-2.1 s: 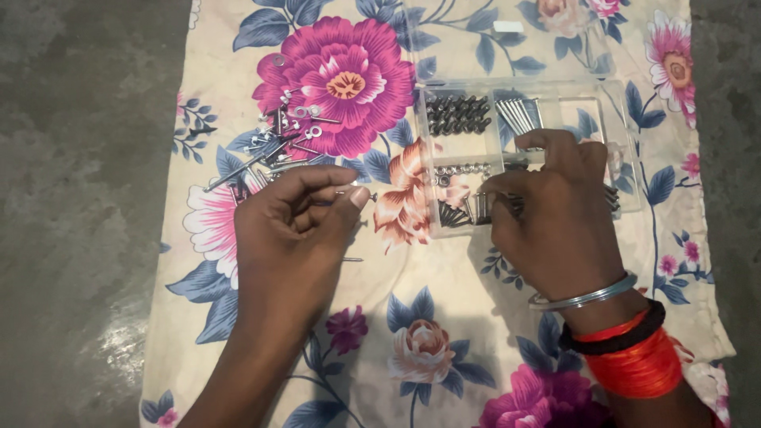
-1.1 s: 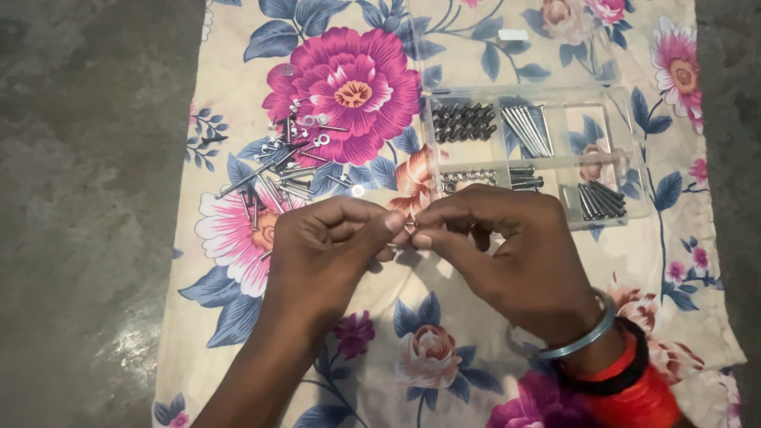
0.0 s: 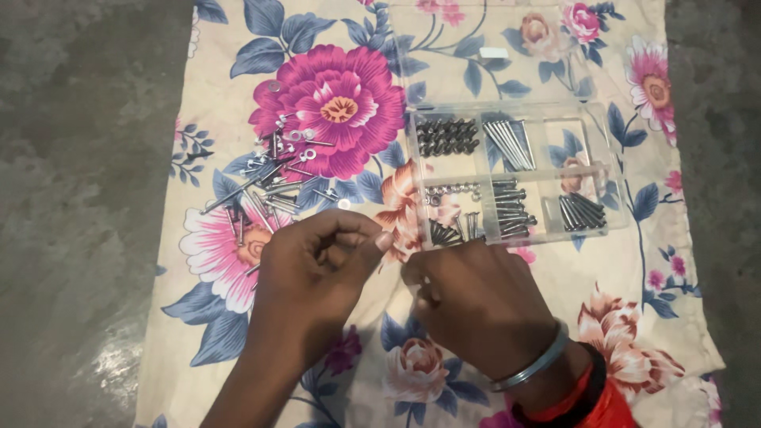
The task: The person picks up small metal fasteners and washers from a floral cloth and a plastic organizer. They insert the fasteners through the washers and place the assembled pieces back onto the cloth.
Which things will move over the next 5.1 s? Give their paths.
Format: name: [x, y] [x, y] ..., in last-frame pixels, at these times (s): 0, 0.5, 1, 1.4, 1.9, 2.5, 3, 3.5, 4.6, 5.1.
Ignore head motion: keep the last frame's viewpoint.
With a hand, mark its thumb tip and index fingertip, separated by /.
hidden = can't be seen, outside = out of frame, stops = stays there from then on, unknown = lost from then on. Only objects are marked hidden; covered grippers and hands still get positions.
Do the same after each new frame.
short silver screw: hidden hidden [394, 300] [388, 305] [390, 287] [440, 256] [479, 231] [486, 228] stops
right hand: [421, 290]/[411, 276] [439, 316]/[426, 298] [402, 315]/[398, 285] [394, 313]/[399, 303] [396, 303]/[397, 277] [511, 211]/[507, 197] [495, 231]/[486, 217] [518, 220]/[499, 203] [485, 248]/[459, 233] [492, 249]/[470, 239]

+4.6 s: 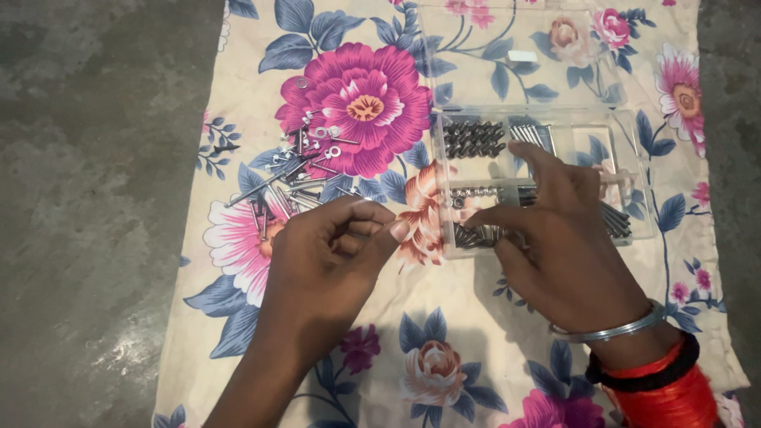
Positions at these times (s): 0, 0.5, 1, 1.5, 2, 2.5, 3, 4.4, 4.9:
short silver screw: hidden hidden hidden [374, 274] [374, 274] hidden hidden [405, 228] [492, 209]
left hand: [399, 234]/[398, 236] [397, 234]/[394, 233] [398, 230]/[393, 230] [371, 211]/[371, 209] [317, 214]/[314, 192] [379, 234]/[379, 229] [377, 248]/[382, 244] [385, 240]/[381, 193] [383, 239]/[373, 195]
right hand: [507, 246]/[481, 229] [514, 246]/[492, 235] [545, 234]/[518, 219] [544, 226]/[518, 205] [453, 262]/[434, 244] [390, 294]/[392, 285] [392, 292]/[390, 269] [411, 226]/[417, 189] [501, 211]/[502, 197]

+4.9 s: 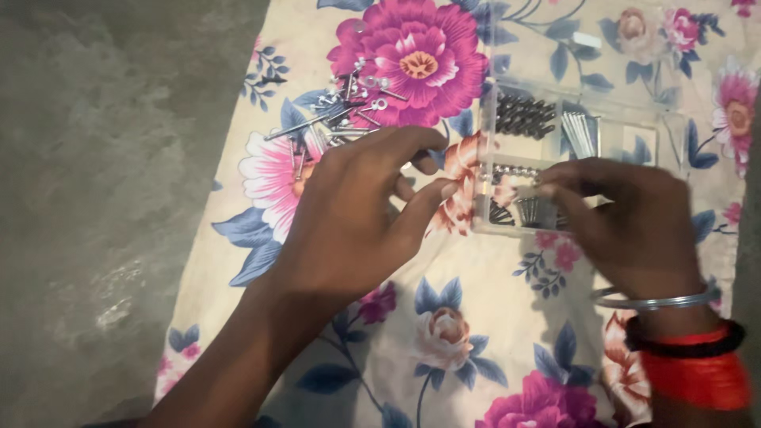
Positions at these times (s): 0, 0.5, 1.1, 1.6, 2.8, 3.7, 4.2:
short silver screw: [534, 190] [542, 212] stops
left hand: [443, 190]/[440, 143] [444, 190]/[441, 142] [447, 195]/[444, 145] [442, 195]/[442, 147] [432, 198]/[430, 148] [369, 193]/[361, 183] [368, 190]/[352, 191]
right hand: [550, 190]/[552, 176] [564, 203]/[547, 184] [565, 216]/[527, 194] [575, 214]/[537, 194] [568, 223]/[532, 201] [603, 193]/[575, 166] [608, 181]/[581, 157]

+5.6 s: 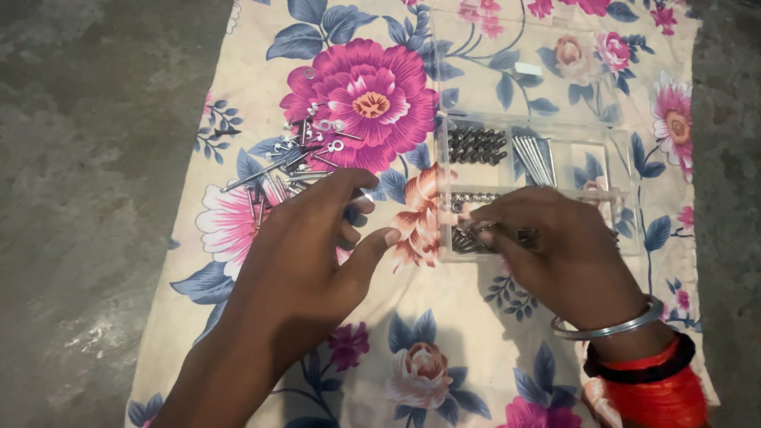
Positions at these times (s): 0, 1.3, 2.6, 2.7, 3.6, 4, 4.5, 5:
long silver bolt: [256, 176] [256, 176] [304, 183] [306, 176] [413, 197] [411, 215] [560, 155] [567, 159]
left hand: [384, 243]/[367, 189] [292, 198]/[283, 167] [312, 209]/[279, 210] [306, 209]/[284, 213] [411, 234]/[408, 230] [389, 213]/[394, 198] [393, 209]/[382, 175] [396, 206]/[384, 179]
right hand: [493, 239]/[479, 220] [564, 219]/[536, 190] [486, 255]/[452, 237] [482, 254]/[451, 236] [423, 248]/[413, 211] [424, 232]/[416, 209] [570, 178]/[572, 162] [581, 177]/[582, 166]

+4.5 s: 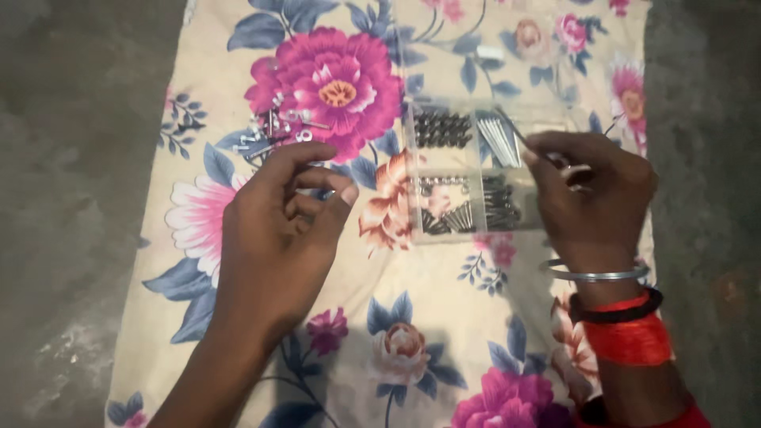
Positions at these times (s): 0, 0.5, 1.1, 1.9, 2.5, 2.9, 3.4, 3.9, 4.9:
long silver bolt: [514, 128] [521, 133] [536, 106] stops
long silver bolt: hidden hidden hidden hidden hidden [283, 197] [273, 188] [263, 180] [356, 182]
left hand: [350, 194]/[337, 159] [351, 191]/[338, 163] [355, 196]/[341, 170] [349, 197]/[337, 160] [310, 174]/[297, 140] [267, 179]/[244, 141] [243, 182]/[230, 178] [263, 201]/[242, 204] [346, 205]/[348, 191]
right hand: [532, 154]/[533, 138] [544, 153]/[544, 142] [497, 170]/[493, 153] [487, 170]/[489, 145] [491, 174]/[496, 139] [390, 270]/[379, 251] [361, 256]/[356, 235] [370, 258]/[363, 240] [381, 220]/[378, 198]

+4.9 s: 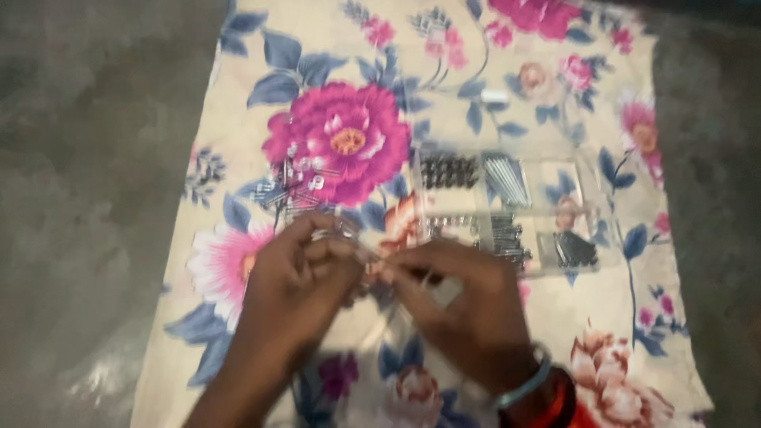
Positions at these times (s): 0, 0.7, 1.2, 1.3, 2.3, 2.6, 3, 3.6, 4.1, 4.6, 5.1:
long silver bolt: [366, 251] [380, 261] [551, 191] [546, 195] [521, 178] stops
long silver bolt: [317, 282] [317, 282] [317, 282] [317, 282] [317, 282] [317, 282] [317, 282] [296, 287] [359, 304] [384, 254] [392, 217]
left hand: [360, 266]/[361, 252] [355, 256]/[355, 263] [358, 262]/[350, 238] [358, 263]/[350, 239] [353, 260]/[344, 244] [342, 257]/[334, 238] [302, 264]/[298, 261] [273, 305]/[262, 304] [332, 336]/[321, 337] [346, 262]/[348, 270] [340, 239]/[343, 216]
right hand: [393, 280]/[390, 258] [417, 255]/[410, 239] [557, 196]/[557, 193] [549, 199]/[547, 196] [512, 225]/[497, 200] [511, 222]/[496, 196] [500, 226]/[485, 205] [453, 251]/[438, 238] [376, 306]/[365, 284] [419, 275]/[414, 250] [430, 235]/[424, 226]

